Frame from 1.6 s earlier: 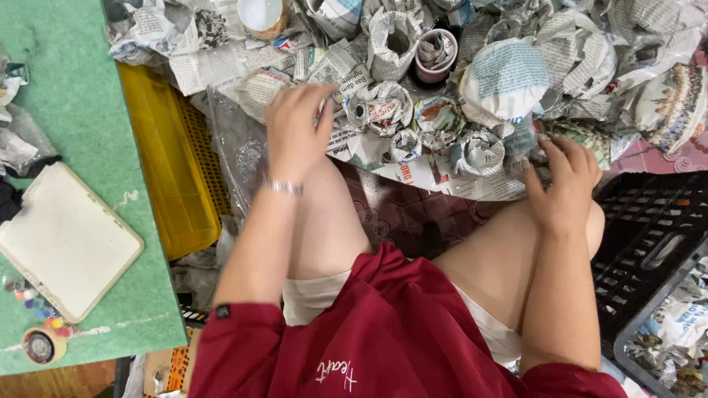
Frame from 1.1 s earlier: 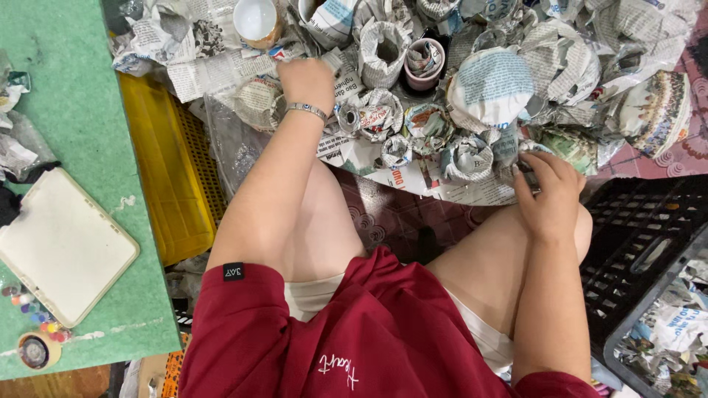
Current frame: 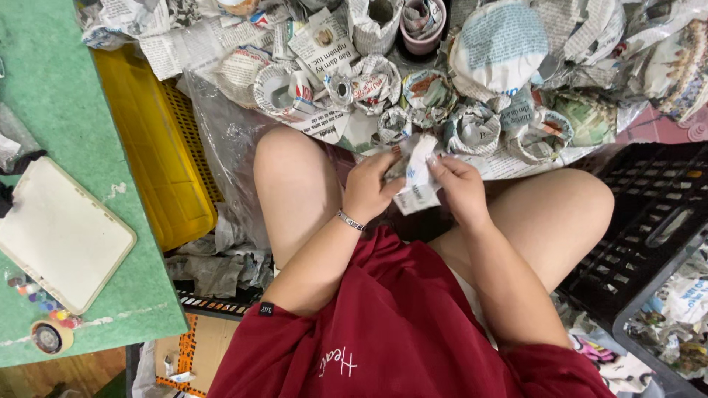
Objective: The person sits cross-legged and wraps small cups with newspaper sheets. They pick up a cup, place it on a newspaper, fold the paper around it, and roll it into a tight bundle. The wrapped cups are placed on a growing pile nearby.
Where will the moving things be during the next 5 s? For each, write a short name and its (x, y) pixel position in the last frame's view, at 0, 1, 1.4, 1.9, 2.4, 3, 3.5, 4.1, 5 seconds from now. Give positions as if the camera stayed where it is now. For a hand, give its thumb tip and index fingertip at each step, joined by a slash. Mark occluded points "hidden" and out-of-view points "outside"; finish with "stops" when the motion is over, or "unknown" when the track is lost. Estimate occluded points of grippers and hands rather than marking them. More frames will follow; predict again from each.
newspaper sheet with blue headline: (416, 174) (407, 168) (416, 168) (415, 148) (413, 136) (313, 182) (280, 194) (268, 194) (284, 193)
orange and white ceramic cup: (238, 4) (238, 4) (238, 4) (238, 4) (238, 4) (238, 4) (238, 4) (238, 4) outside
left hand: (406, 178)/(393, 160) (408, 181)/(389, 132) (415, 190)/(386, 126) (385, 160)/(385, 132) (352, 163)/(354, 145) (262, 196)/(233, 186) (312, 206)/(290, 168) (314, 206)/(280, 173) (311, 199)/(296, 167)
right hand: (433, 165)/(430, 170) (418, 184)/(429, 179) (432, 171)/(447, 155) (441, 163)/(451, 145) (458, 156)/(456, 157) (392, 211)/(395, 224) (307, 280)/(314, 263) (270, 23)/(264, 7) (255, 1)/outside

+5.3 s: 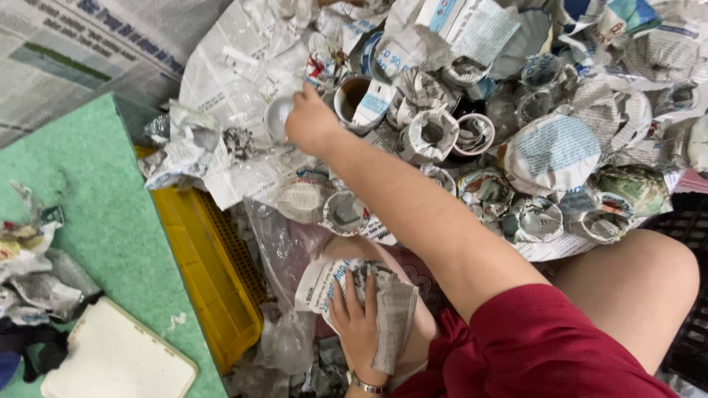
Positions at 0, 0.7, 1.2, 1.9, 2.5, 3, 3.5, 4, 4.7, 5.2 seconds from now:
newspaper sheet with blue headline: (358, 301) (373, 324) (375, 340) (363, 333) (363, 337) (357, 319) (382, 339) (385, 324) (394, 333) (456, 363)
orange and white ceramic cup: (283, 118) (350, 314) (384, 332) (390, 326) (384, 318) (388, 327) hidden hidden (400, 333) (471, 348)
left hand: (382, 301)/(368, 274) (409, 347)/(396, 319) (405, 357)/(352, 321) (411, 349)/(370, 319) (390, 338)/(365, 315) (316, 326)/(304, 299) (363, 346)/(368, 332) (397, 370)/(383, 348) (406, 379)/(398, 352) (449, 394)/(439, 363)
right hand: (302, 136)/(306, 131) (389, 337)/(374, 329) (416, 351)/(399, 347) (431, 365)/(424, 355) (413, 364)/(401, 356) (415, 358)/(401, 351) (415, 355)/(401, 351) (417, 307)/(405, 274) (412, 317)/(389, 304) (470, 373)/(455, 326)

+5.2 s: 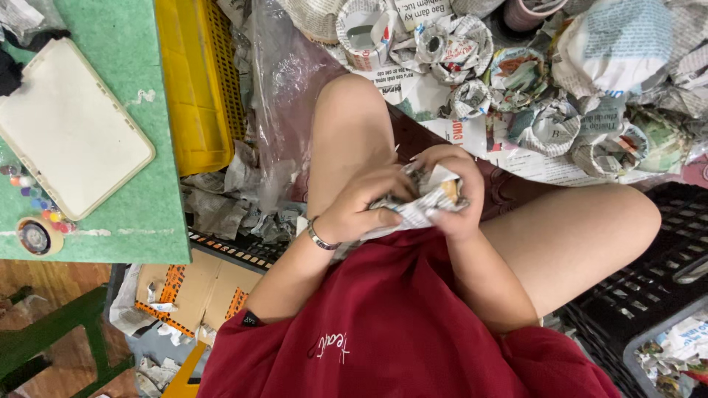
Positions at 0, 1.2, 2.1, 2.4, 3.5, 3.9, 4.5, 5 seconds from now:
newspaper sheet with blue headline: (420, 201) (469, 177) (430, 191) (428, 190) (448, 158) (497, 107) (508, 59) (506, 53)
left hand: (402, 223)/(403, 202) (476, 217)/(462, 156) (417, 165)/(410, 181) (415, 161)/(406, 180) (447, 153)/(442, 120) (500, 153)/(502, 63) (509, 96)/(492, 16) (488, 63)/(494, 12)
right hand: (431, 210)/(435, 170) (496, 175)/(470, 165) (455, 165)/(437, 171) (455, 166)/(434, 171) (477, 144)/(464, 134) (539, 107)/(506, 85) (537, 105)/(527, 87) (488, 99)/(537, 59)

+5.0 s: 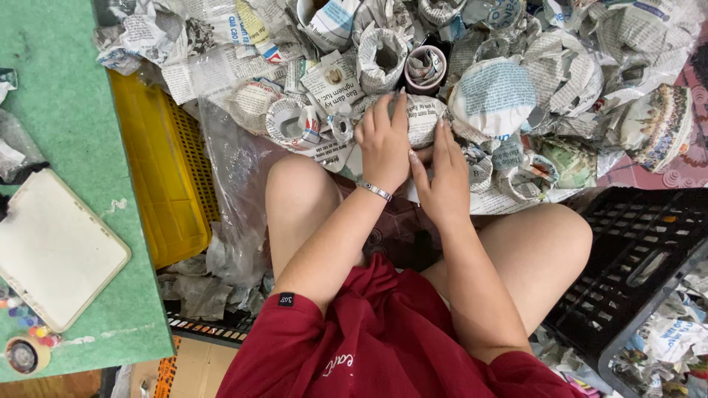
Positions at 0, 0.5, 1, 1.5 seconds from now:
crumpled newspaper wad: (425, 65) (425, 65) (433, 71) (415, 198)
left hand: (408, 129)/(400, 92) (412, 196)/(401, 153) (402, 199)/(405, 187) (410, 227)/(408, 181)
right hand: (413, 159)/(442, 123) (433, 108)/(444, 67) (440, 63)/(440, 57) (449, 185)/(457, 189)

